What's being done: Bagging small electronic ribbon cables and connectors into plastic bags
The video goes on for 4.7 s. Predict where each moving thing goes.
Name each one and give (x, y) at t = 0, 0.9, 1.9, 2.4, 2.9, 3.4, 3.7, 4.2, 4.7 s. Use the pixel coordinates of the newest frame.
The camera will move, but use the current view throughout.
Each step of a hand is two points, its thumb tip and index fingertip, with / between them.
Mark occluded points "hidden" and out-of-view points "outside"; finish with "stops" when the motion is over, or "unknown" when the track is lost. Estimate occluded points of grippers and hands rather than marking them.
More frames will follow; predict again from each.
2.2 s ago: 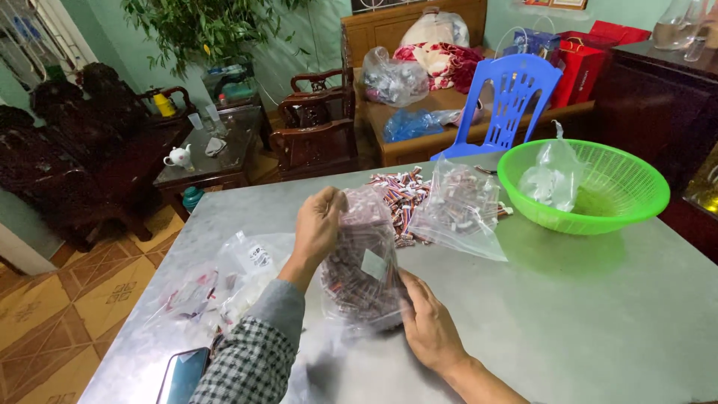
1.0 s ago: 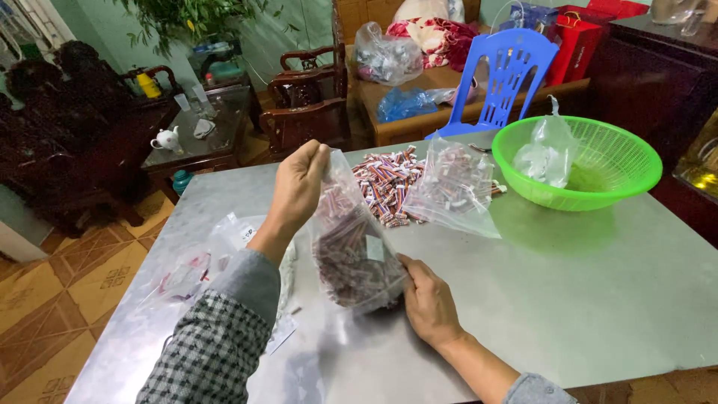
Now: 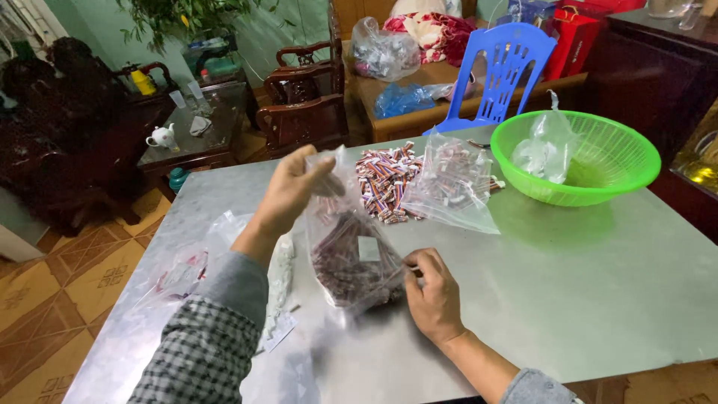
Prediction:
large labeled plastic bag of ribbon cables: (352, 249) (351, 261) (349, 260) (352, 255) (351, 252) (339, 230) (335, 232) (328, 237) (343, 237)
left hand: (333, 158)/(327, 171) (331, 223)/(326, 228) (350, 191)/(352, 217) (357, 195)/(347, 221) (338, 171)/(334, 191) (392, 294)/(363, 239) (367, 300)/(336, 243) (371, 325)/(318, 280) (371, 330)/(322, 283)
right hand: (408, 270)/(406, 269) (371, 295)/(395, 248) (400, 259)/(420, 283) (403, 256)/(419, 281) (402, 260)/(403, 287) (376, 289)/(394, 258) (389, 282)/(383, 266) (373, 288)/(359, 275) (434, 227)/(446, 195)

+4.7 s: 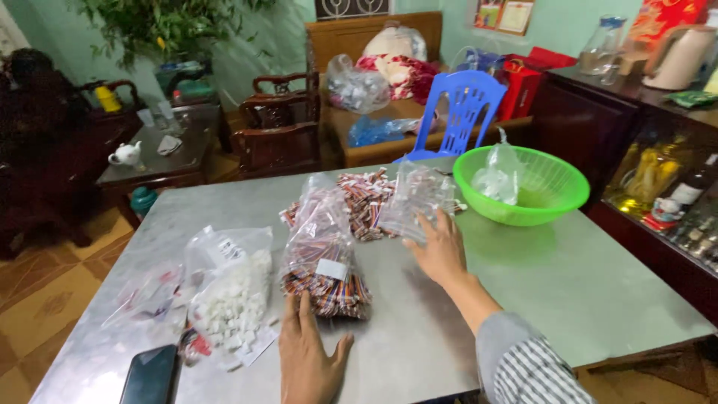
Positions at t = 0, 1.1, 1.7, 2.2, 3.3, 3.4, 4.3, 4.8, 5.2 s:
plastic bag of white connectors: (230, 290) (230, 290) (230, 290) (230, 290) (230, 290) (230, 290) (236, 283) (241, 269) (239, 273)
left hand: (349, 337)/(304, 292) (355, 342)/(314, 293) (353, 340)/(316, 293) (341, 331)/(309, 292) (228, 354)/(211, 335) (273, 345)/(239, 312) (298, 349)/(268, 319) (249, 309)/(246, 287) (279, 317)/(285, 304)
right hand: (407, 242)/(417, 212) (383, 219)/(423, 194) (391, 217)/(429, 198) (393, 251)/(413, 213) (419, 352)/(423, 310) stops

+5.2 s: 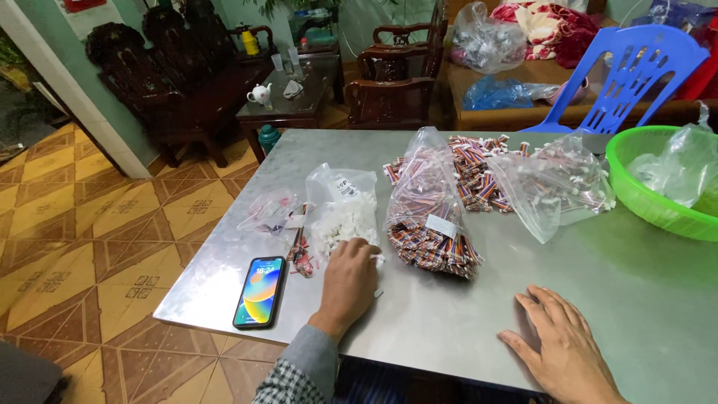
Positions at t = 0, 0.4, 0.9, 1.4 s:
left hand: (370, 260)/(377, 250) (388, 274)/(381, 258) (381, 262)/(353, 226) (395, 316)/(362, 268)
right hand: (506, 337)/(520, 297) (505, 338)/(519, 297) (507, 336)/(519, 296) (558, 315)/(563, 292)

